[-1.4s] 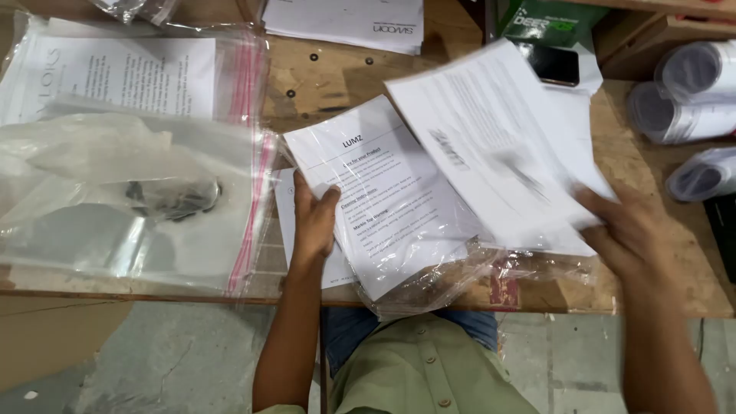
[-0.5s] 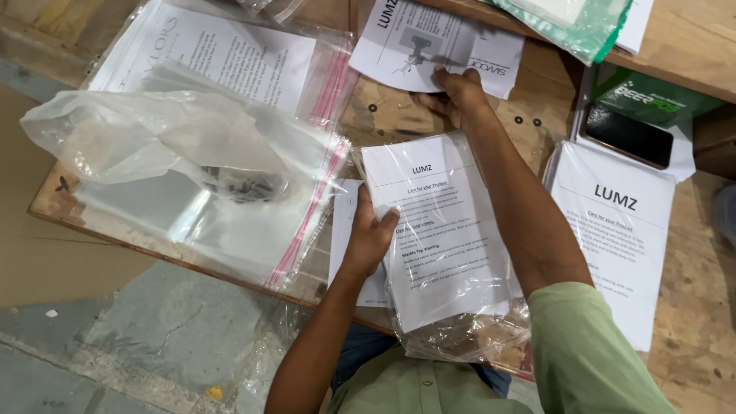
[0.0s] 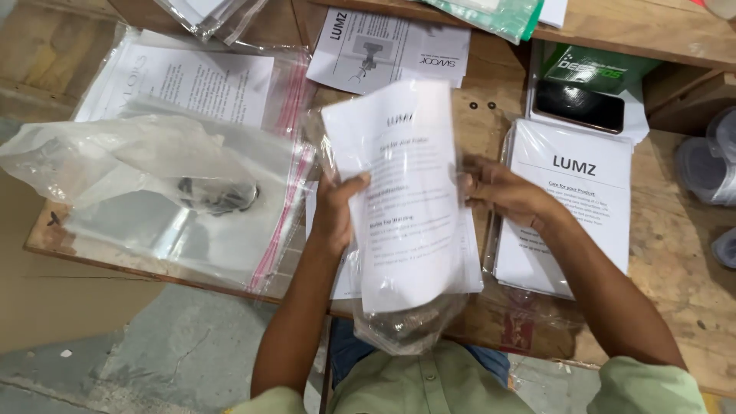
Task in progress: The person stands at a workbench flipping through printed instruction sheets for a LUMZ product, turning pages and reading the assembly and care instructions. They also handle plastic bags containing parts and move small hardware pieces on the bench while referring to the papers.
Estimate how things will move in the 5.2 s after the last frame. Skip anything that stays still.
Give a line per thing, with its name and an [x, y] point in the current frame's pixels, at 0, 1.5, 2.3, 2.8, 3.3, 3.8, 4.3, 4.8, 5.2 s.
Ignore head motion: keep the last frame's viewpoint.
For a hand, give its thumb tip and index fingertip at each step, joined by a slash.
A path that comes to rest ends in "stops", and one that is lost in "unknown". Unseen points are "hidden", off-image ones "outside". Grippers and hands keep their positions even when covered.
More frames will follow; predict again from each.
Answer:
thin bagged stack of LUMZ care sheets: [399, 205] [475, 153] stops
thick bagged stack of LUMZ care sheets: [566, 209] [571, 207] [639, 274] [606, 272] stops
left hand: [365, 181]/[364, 153] [500, 235]/[490, 194] [584, 305]/[580, 248] outside outside [357, 325]/[358, 314] [368, 361]/[337, 332] [364, 347]/[337, 324] [362, 350]/[338, 328]
right hand: [460, 187]/[455, 162] [600, 247]/[617, 234] [681, 311]/[673, 320] [662, 327]/[675, 326] [597, 327]/[603, 324] [543, 312]/[545, 309] [501, 295]/[504, 285] [488, 295]/[492, 278] [479, 293]/[484, 276]

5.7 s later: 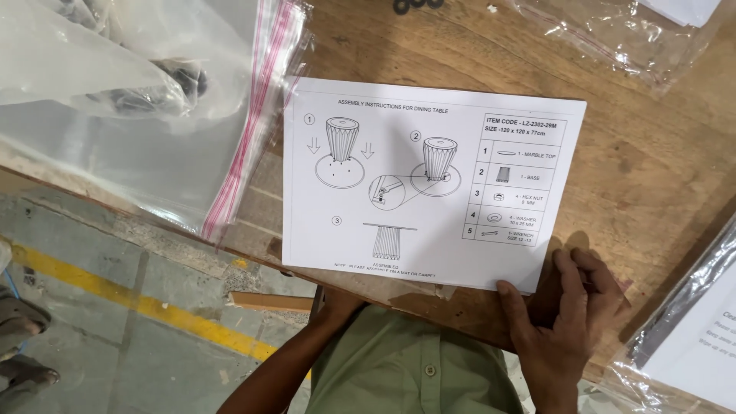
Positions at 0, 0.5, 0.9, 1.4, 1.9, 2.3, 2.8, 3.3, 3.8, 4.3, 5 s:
dining table assembly instruction sheet: [425, 184] [425, 184] [425, 184] [425, 184] [425, 184] [425, 184] [425, 184] [425, 184] [410, 199] [419, 192] [419, 192]
left hand: [371, 274]/[357, 250] [374, 282]/[359, 257] [374, 284]/[361, 262] [393, 330]/[394, 306] [492, 290]/[508, 271] [490, 290]/[504, 271] [488, 295]/[504, 274] [483, 300]/[497, 280] [483, 300]/[497, 278] [480, 304]/[494, 286] outside
right hand: [503, 288]/[557, 256] [494, 278]/[538, 250] [503, 276]/[528, 280] [530, 273]/[547, 280] [526, 279]/[533, 276] [521, 280]/[528, 279] [525, 282]/[534, 271] [518, 282]/[541, 252] [515, 283]/[528, 263] [515, 286]/[560, 258] [519, 278]/[551, 249]

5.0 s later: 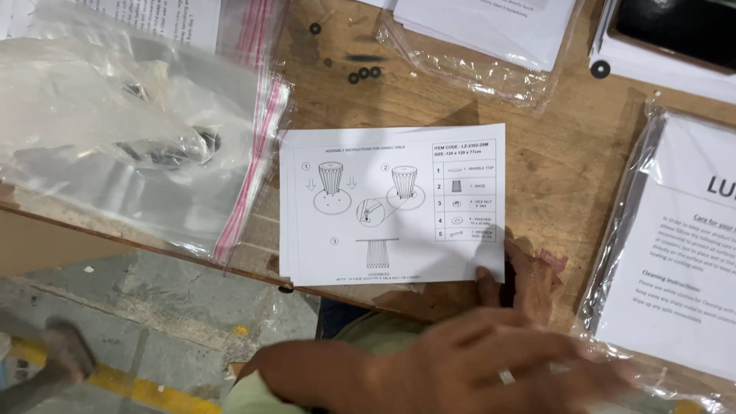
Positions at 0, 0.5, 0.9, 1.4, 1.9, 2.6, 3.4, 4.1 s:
translucent plastic bag of washers: [109, 109] [109, 109] [109, 109] [109, 109] [109, 109] [119, 74] outside outside
left hand: [571, 405]/[600, 394] outside outside outside [411, 293]/[427, 262] [95, 72]/[63, 64] outside outside
right hand: [482, 270]/[502, 241] [479, 266]/[505, 234] [483, 267]/[509, 234] [485, 275]/[511, 241] [472, 284]/[495, 251] [468, 268]/[492, 237] [467, 269]/[485, 239] [475, 278]/[490, 253]

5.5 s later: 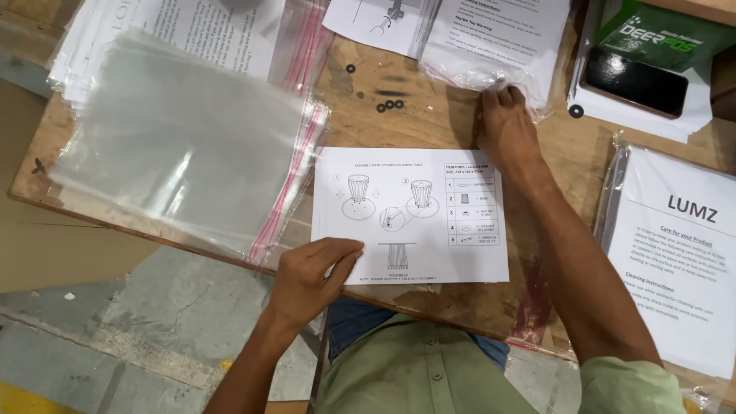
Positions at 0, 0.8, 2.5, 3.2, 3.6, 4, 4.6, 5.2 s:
thin bagged stack of LUMZ care sheets: [495, 48] [500, 42] [525, 118] stops
dining table assembly instruction sheet: [408, 215] [408, 215] [414, 209] [403, 225] [404, 230] [421, 193] [425, 185] [426, 194]
single LUMZ care sheet: hidden hidden [655, 202] [607, 216] [578, 224] [541, 234] [474, 252] [474, 256]
left hand: [357, 256]/[359, 246] [346, 262]/[348, 252] [498, 302]/[517, 252] [485, 267]/[498, 254] [477, 261]/[486, 228] [417, 260]/[410, 260] [419, 252]/[433, 228] [414, 257]/[424, 237]
right hand: [483, 117]/[486, 91] [480, 87]/[476, 83] [685, 399]/[683, 382] unknown

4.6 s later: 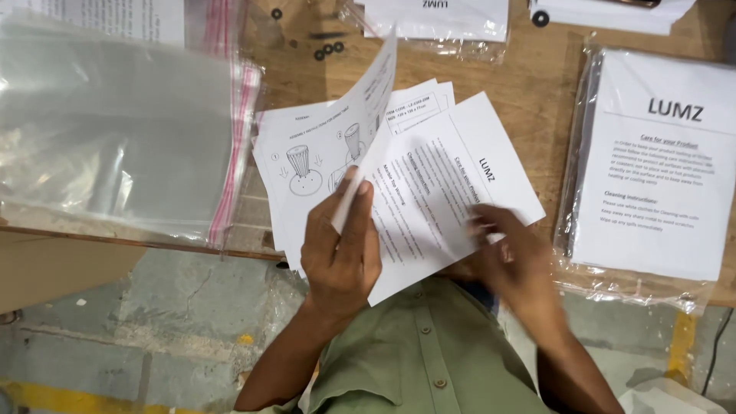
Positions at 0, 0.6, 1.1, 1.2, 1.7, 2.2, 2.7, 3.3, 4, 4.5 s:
dining table assembly instruction sheet: [368, 132] [375, 142] [386, 143] [388, 147] [383, 160] [383, 159] [384, 163] [439, 169] [415, 175] [410, 173]
single LUMZ care sheet: [443, 195] [454, 196] [458, 194] [458, 197] [461, 205] [465, 208] [480, 205] [544, 209] [482, 182] [482, 182]
left hand: [367, 210]/[368, 184] [363, 216]/[361, 196] [375, 206]/[371, 183] [380, 205]/[371, 180] [393, 209]/[368, 175] [394, 210]/[368, 176] [393, 211]/[371, 177] [495, 258]/[488, 234] [463, 245]/[472, 228] [467, 252]/[464, 243]
right hand: [478, 240]/[472, 209] [494, 244]/[573, 192] [503, 244]/[552, 199] [505, 243]/[551, 202] [510, 241]/[536, 227] [521, 244]/[550, 231] [563, 235]/[598, 211] [503, 249]/[510, 222] [660, 319]/[652, 303] [674, 321]/[702, 288]

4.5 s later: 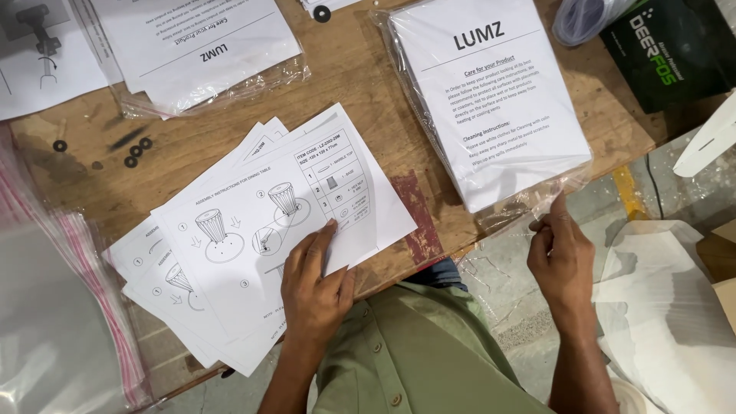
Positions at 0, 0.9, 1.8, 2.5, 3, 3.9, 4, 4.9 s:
thick bagged stack of LUMZ care sheets: [489, 101] [486, 103] [490, 112] [489, 121] [494, 117] [489, 118] [487, 118] [503, 116]
dining table assembly instruction sheet: [262, 224] [294, 221] [157, 250] [164, 246] [168, 249] [179, 236] [181, 236] [161, 254]
left hand: [351, 269]/[344, 263] [352, 281]/[346, 277] [273, 289]/[194, 316] [275, 292]/[198, 317] [276, 285]/[200, 308] [282, 288]/[205, 310] [285, 289]/[209, 309] [277, 290]/[201, 315]
right hand: [544, 228]/[547, 192] [495, 241]/[527, 208] [498, 240]/[532, 211] [485, 241]/[522, 204] [482, 237]/[512, 202] [502, 236]/[530, 216] [505, 235]/[528, 220] [489, 244]/[525, 209]

